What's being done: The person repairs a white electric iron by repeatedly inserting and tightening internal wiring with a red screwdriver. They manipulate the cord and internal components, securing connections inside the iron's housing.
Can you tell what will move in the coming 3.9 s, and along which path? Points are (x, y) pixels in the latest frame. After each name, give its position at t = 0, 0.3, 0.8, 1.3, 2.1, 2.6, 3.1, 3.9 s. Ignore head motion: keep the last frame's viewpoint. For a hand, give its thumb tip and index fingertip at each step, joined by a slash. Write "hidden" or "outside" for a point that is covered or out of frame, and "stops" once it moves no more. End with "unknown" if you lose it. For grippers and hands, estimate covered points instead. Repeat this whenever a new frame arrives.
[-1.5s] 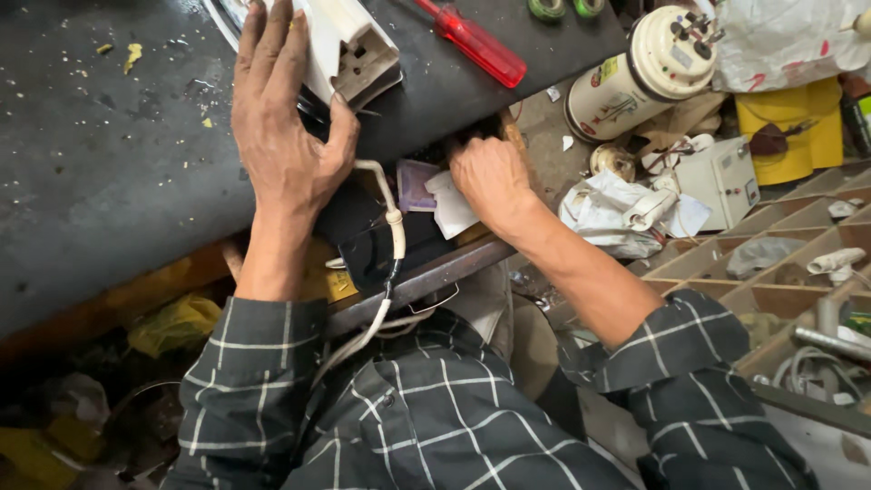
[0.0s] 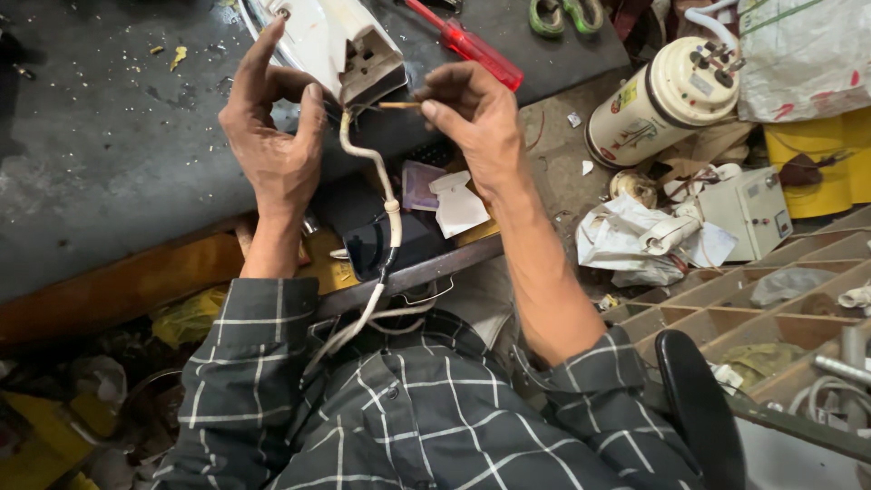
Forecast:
short tan sleeved wire with ring terminal: (397, 105) (367, 92) (355, 87) (355, 99) (350, 111) (356, 113) hidden hidden
left hand: (318, 83)/(280, 17) (306, 81)/(288, 27) (312, 74)/(283, 27) (347, 90)/(301, 16) (341, 98)/(302, 35) (351, 106)/(296, 37) (361, 120)/(294, 39) (348, 98)/(286, 21)
right hand: (424, 105)/(430, 75) (381, 77)/(382, 55) (365, 66)/(357, 48) (354, 76)/(361, 33) (351, 109)/(350, 90) (353, 108)/(353, 82) (360, 86)/(352, 67) (360, 66)/(365, 37)

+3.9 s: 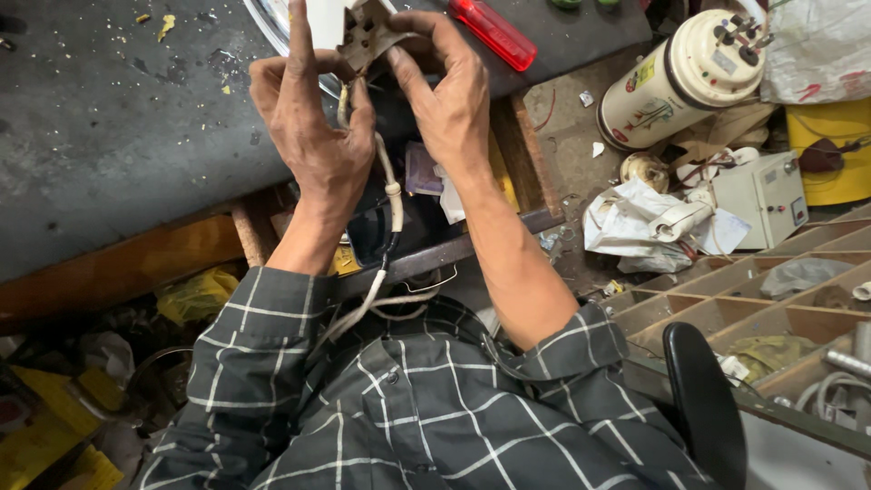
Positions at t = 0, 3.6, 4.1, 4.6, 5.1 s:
short tan sleeved wire with ring terminal: hidden hidden (343, 53) (346, 61) (368, 65)
left hand: (360, 66)/outside (342, 16)/outside (353, 38)/outside (344, 64)/outside (355, 62)/outside
right hand: (374, 28)/outside (337, 32)/(339, 5) (351, 39)/(354, 20) (361, 77)/(364, 52) (387, 56)/(380, 36)

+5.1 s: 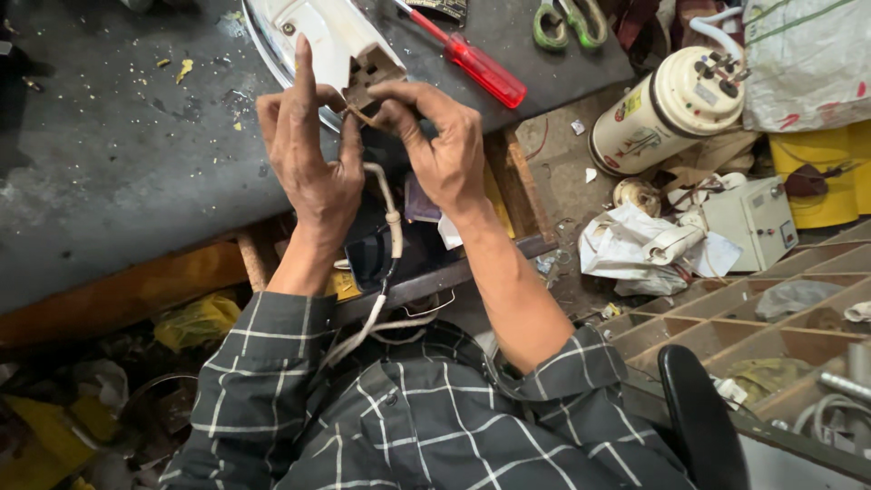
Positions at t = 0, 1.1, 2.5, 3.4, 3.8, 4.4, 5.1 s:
red screwdriver: (467, 57) (467, 57) (467, 57) (510, 58) (458, 194) (446, 182) (436, 183)
short tan sleeved wire with ring terminal: (362, 116) (347, 108) (310, 109) (310, 112) (308, 120) (311, 127) (314, 128)
left hand: (350, 111)/(299, 51) (331, 100)/(266, 35) (302, 109)/(252, 49) (298, 116)/(281, 53) (296, 121)/(284, 64) (299, 131)/(288, 72) (303, 130)/(291, 73)
right hand: (379, 109)/(373, 91) (364, 81)/(385, 72) (408, 97)/(403, 82) (523, 88)/(542, 60) (482, 223)/(480, 194) (469, 217)/(467, 188) (445, 235)/(459, 207)

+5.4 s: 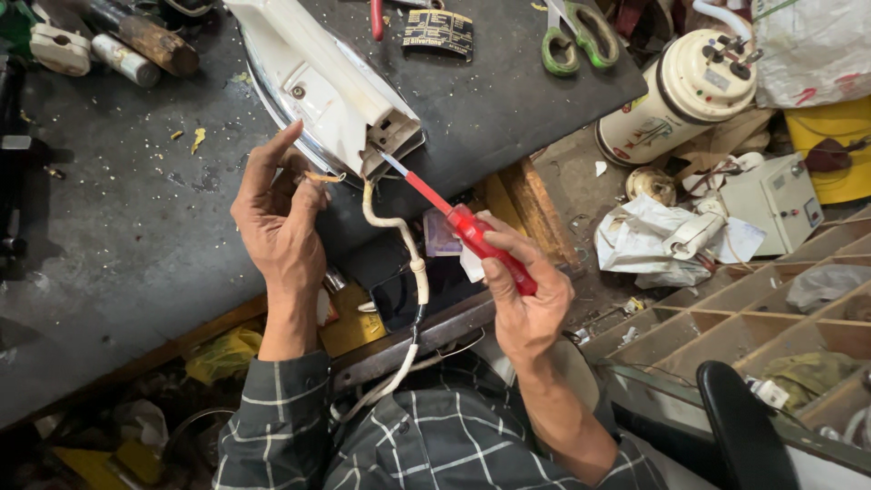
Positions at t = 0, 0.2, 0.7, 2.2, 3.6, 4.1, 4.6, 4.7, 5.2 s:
red screwdriver: (463, 222) (463, 220) (456, 222) (445, 207) (451, 202) (472, 216) (488, 227) (489, 233) (456, 270)
short tan sleeved wire with ring terminal: (324, 177) (324, 176) (325, 172) (326, 171) (331, 169) (327, 169) (309, 171) (306, 185) (333, 196)
left hand: (311, 181)/(296, 128) (311, 181)/(296, 126) (313, 174)/(297, 122) (315, 173)/(299, 120) (320, 170)/(305, 119) (316, 172)/(300, 121) (303, 172)/(278, 121) (303, 179)/(272, 134) (341, 192)/(293, 141)
right hand: (486, 261)/(491, 233) (493, 255)/(488, 224) (461, 239)/(474, 204) (448, 219)/(466, 192) (449, 214)/(465, 189) (473, 228)/(489, 202) (490, 237)/(507, 213) (491, 247)/(507, 222) (463, 284)/(473, 253)

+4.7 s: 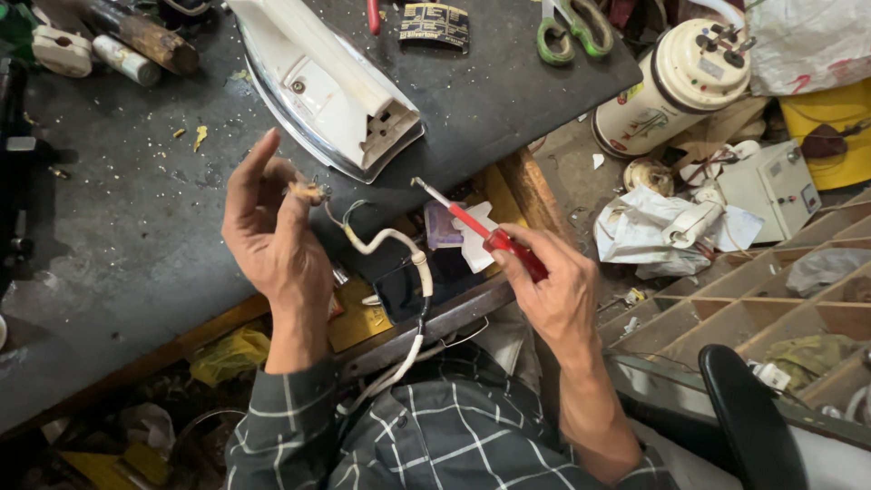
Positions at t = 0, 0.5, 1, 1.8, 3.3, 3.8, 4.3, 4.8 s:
red screwdriver: (490, 237) (457, 274) (487, 257) (530, 231) (538, 259) stops
short tan sleeved wire with ring terminal: (308, 192) (335, 203) (320, 193) (312, 214) (351, 230) (357, 237) (371, 240) (377, 244)
white power cord: (419, 260) (419, 260) (419, 260) (419, 260) (431, 297) (430, 297) (433, 297) (434, 284)
left hand: (305, 186)/(272, 141) (342, 198)/(294, 148) (337, 194)/(301, 140) (324, 218)/(296, 165) (349, 233)/(335, 190) (350, 238)/(337, 195) (364, 241)/(347, 200) (373, 244)/(358, 198)
right hand: (492, 251)/(507, 225) (465, 287)/(474, 256) (496, 272)/(504, 241) (533, 240)/(545, 214) (390, 226)/(384, 216) (388, 237)/(383, 225) (395, 245)/(392, 234) (401, 246)/(398, 238)

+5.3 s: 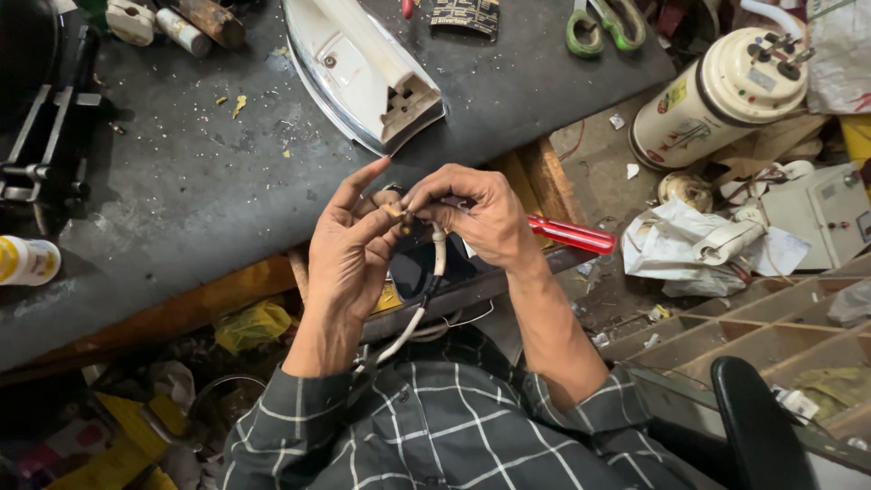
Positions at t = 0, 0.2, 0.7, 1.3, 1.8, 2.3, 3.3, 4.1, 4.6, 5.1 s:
short tan sleeved wire with ring terminal: (395, 212) (398, 209) (400, 208) (406, 215) (425, 202) (432, 170) (424, 133) (404, 83) (408, 73) (414, 71)
white power cord: (440, 241) (439, 240) (442, 242) (450, 236) (456, 227) (460, 226) (462, 228) (446, 220) stops
left hand: (392, 209)/(384, 162) (394, 207)/(385, 160) (395, 206)/(378, 159) (394, 205)/(362, 144) (385, 179)/(361, 105) (413, 167)/(373, 93) (421, 166)/(383, 104) (407, 142)/(352, 82) (408, 134)/(351, 70) (417, 151)/(369, 84)
right hand: (420, 213)/(415, 206) (421, 212)/(416, 204) (421, 213)/(416, 200) (417, 205)/(415, 192) (439, 182)/(432, 173) (440, 169)/(438, 156) (432, 156)/(433, 141) (420, 97)/(428, 84) (418, 90)/(431, 75) (417, 88)/(434, 76)

